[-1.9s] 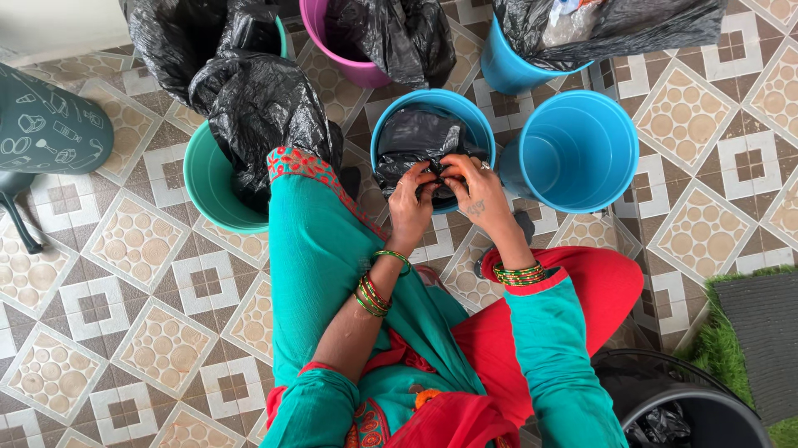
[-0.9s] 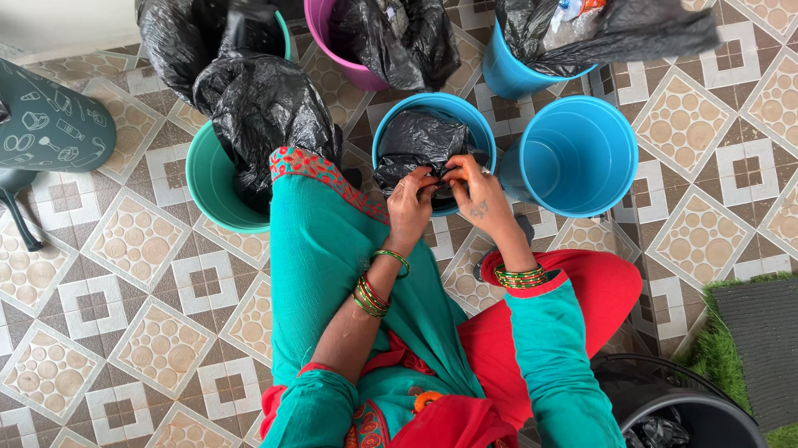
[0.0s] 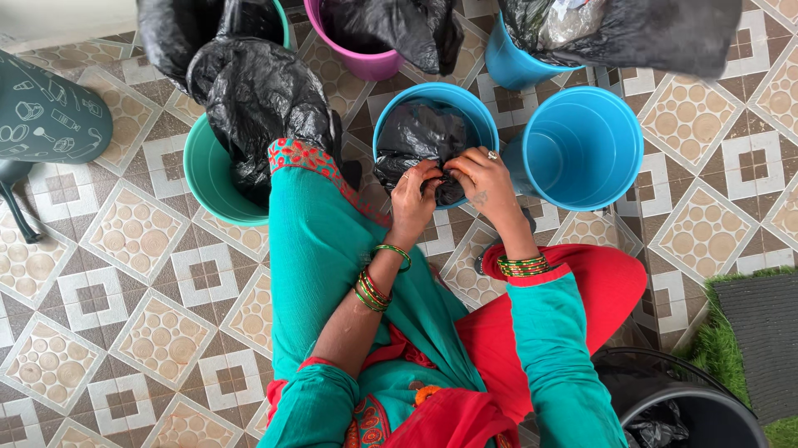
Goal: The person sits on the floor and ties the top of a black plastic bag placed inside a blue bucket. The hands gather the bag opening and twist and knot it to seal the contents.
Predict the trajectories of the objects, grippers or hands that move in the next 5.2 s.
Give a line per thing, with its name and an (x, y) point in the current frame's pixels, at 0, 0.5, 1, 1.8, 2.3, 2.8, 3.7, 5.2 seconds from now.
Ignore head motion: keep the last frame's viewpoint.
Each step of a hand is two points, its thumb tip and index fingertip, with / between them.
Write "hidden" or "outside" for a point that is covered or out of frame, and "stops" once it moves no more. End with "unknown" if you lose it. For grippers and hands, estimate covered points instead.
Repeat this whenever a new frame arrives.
right hand: (451, 173)/(448, 166) (451, 175)/(446, 165) (455, 176)/(445, 170) (462, 166)/(456, 154) (493, 149)/(500, 127) (492, 140)/(495, 127) (458, 178)/(453, 168) (455, 187)/(454, 175)

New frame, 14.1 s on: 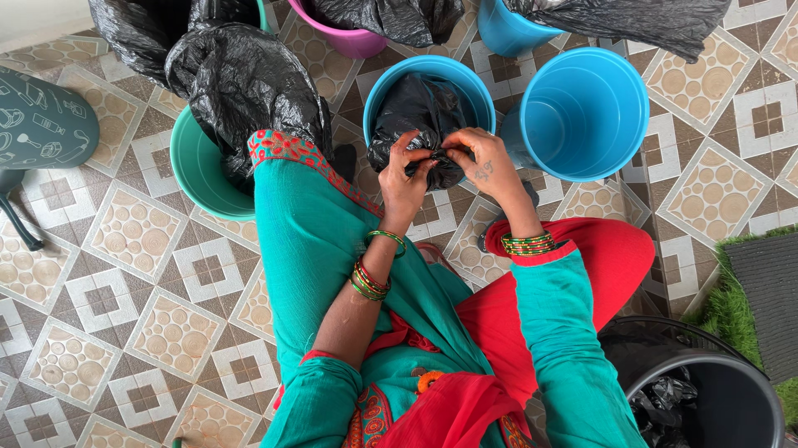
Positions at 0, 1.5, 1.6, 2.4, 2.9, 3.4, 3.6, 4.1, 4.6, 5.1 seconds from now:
left hand: (432, 160)/(415, 134) (428, 159)/(418, 132) (427, 160)/(421, 136) (433, 159)/(435, 150) (433, 158)/(430, 152) stops

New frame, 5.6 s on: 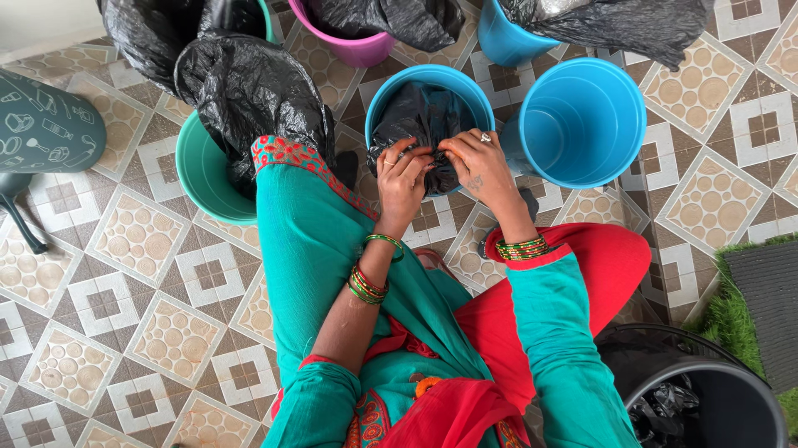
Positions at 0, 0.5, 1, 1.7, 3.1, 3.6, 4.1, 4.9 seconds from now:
right hand: (448, 155)/(444, 148) (443, 158)/(440, 148) (440, 156)/(440, 148) (443, 161)/(446, 151) (449, 163)/(449, 151) (456, 157)/(457, 144) (460, 143)/(456, 137) (447, 156)/(447, 151)

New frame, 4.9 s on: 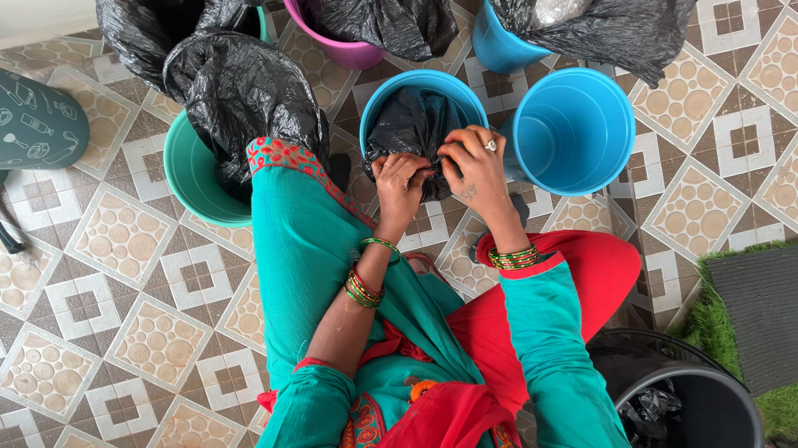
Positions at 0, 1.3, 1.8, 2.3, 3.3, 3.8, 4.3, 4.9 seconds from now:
right hand: (443, 162)/(443, 156) (445, 165)/(443, 155) (442, 160)/(444, 147) (438, 169)/(437, 151) (455, 158)/(456, 150) (446, 183)/(443, 173) (449, 177)/(450, 169) (446, 174)/(448, 158)

